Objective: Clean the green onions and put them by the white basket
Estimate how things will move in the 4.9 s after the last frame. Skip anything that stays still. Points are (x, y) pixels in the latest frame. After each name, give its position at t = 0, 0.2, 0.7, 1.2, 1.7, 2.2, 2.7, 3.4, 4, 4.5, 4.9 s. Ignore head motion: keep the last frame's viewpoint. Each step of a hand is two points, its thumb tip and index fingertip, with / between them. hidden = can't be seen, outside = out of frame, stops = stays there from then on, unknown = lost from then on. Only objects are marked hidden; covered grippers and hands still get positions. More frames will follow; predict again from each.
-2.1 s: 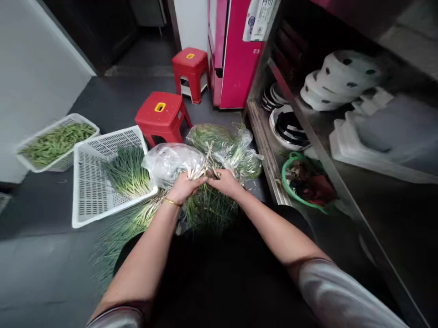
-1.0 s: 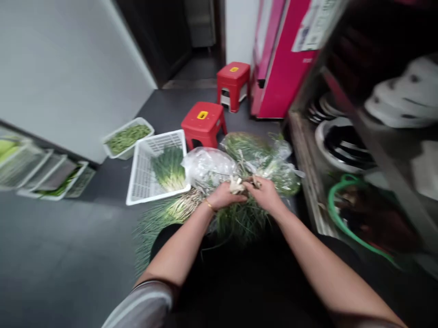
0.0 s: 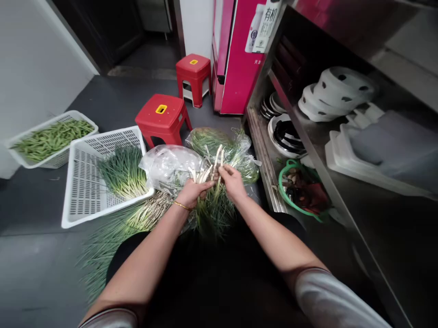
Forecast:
bunch of peeled green onions: (205, 188) (198, 189) (195, 189) (192, 186) (202, 186) (202, 188) (196, 190) (194, 191) (195, 192) (194, 189) (189, 192)
left hand: (217, 182)/(212, 179) (210, 177)/(208, 179) (204, 180)/(194, 183) (202, 174)/(198, 178) (213, 177)/(202, 180) (215, 184)/(208, 169) (209, 184)/(207, 180) (203, 186)/(202, 184) (208, 188)/(208, 186) (207, 186)/(200, 185) (204, 184)/(200, 186)
right hand: (219, 166)/(217, 168) (220, 168)/(219, 168) (205, 181)/(207, 181) (210, 184)/(212, 182) (211, 181)/(213, 180) (211, 179)/(211, 178) (217, 173)/(223, 177) (216, 175)/(216, 171) (224, 166)/(228, 172) (229, 166)/(234, 167) (218, 160)/(213, 166)

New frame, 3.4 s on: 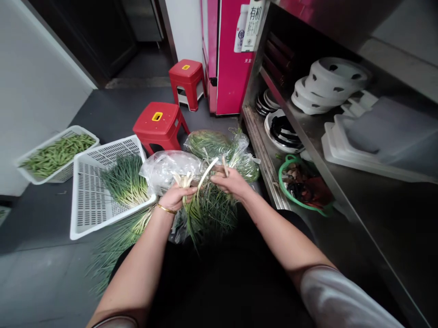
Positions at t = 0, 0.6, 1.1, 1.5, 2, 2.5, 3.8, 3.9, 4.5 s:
bunch of peeled green onions: (190, 195) (191, 197) (191, 193) (185, 196) (192, 196) (197, 192) (191, 197) (194, 194) (169, 197)
left hand: (199, 190)/(198, 188) (204, 192)/(205, 189) (204, 189)/(198, 189) (199, 187)/(197, 189) (206, 186)/(201, 184) (207, 185)/(198, 189) (206, 188)/(199, 187) (205, 184)/(197, 183) (177, 174)/(170, 177)
right hand: (210, 178)/(211, 174) (218, 168)/(222, 174) (223, 168)/(229, 168) (211, 163)/(208, 169) (200, 179)/(199, 183) (208, 189)/(212, 195) (243, 155)/(246, 158) unknown

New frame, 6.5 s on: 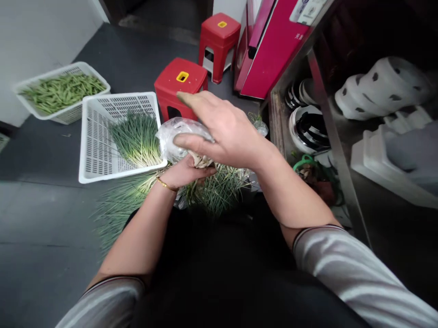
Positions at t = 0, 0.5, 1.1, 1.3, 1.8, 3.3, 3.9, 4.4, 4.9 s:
bunch of peeled green onions: (201, 183) (189, 192) (166, 191) (180, 188) (188, 183) (201, 152) (80, 120) (123, 149) (123, 149)
right hand: (166, 162)/(175, 144) (178, 158)/(167, 143) (209, 157)/(205, 138) (181, 162)/(178, 146) (189, 152)/(190, 151) (194, 157)/(191, 160) (145, 129)/(142, 125) (194, 165)/(195, 165) (211, 206)/(211, 207)

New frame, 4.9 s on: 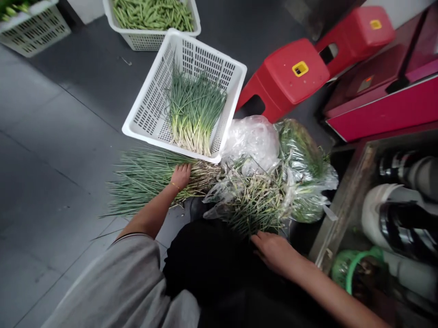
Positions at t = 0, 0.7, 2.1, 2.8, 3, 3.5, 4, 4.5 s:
bunch of unpeeled green onions: (172, 178) (172, 178) (186, 171) (213, 162) (294, 176) hidden hidden hidden
right hand: (259, 249)/(255, 247) (252, 240)/(249, 237) (186, 180)/(188, 177) (224, 185)/(225, 181) (295, 174)/(290, 180) (373, 276)/(357, 247) (420, 281)/(397, 245) (373, 244)/(361, 230)

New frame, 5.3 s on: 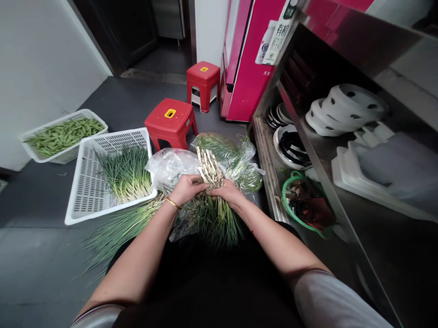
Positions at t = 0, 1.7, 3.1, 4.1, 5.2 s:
bunch of unpeeled green onions: (218, 190) (245, 195) (230, 188) (224, 183) (214, 189)
left hand: (213, 188)/(202, 192) (212, 189)/(210, 185) (202, 174)/(200, 175) (214, 186)/(214, 193) (206, 176)/(197, 180)
right hand: (205, 194)/(207, 188) (239, 205)/(238, 199) (222, 185)/(223, 184) (213, 180)/(218, 179) (203, 192)/(208, 189)

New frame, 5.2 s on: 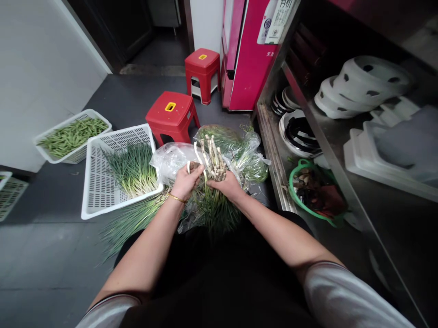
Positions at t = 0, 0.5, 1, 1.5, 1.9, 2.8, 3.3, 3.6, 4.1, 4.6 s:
bunch of unpeeled green onions: (217, 179) (225, 176) (231, 169) (244, 165) (231, 165) (225, 184) (270, 178) (230, 182) (243, 172) hidden
left hand: (207, 166)/(199, 172) (215, 184)/(207, 186) (220, 187)/(214, 187) (208, 173)/(212, 182) (217, 176)/(215, 188) (213, 180)/(204, 182) (185, 164)/(178, 166) (216, 171)/(207, 173) (175, 170)/(176, 170) (153, 165)/(153, 164)
right hand: (206, 182)/(210, 180) (215, 171)/(219, 170) (221, 166)/(225, 164) (230, 161)/(233, 157) (221, 165)/(226, 161) (215, 184)/(216, 180) (254, 177)/(258, 177) (224, 189)/(226, 186) (235, 166)/(237, 164) unknown

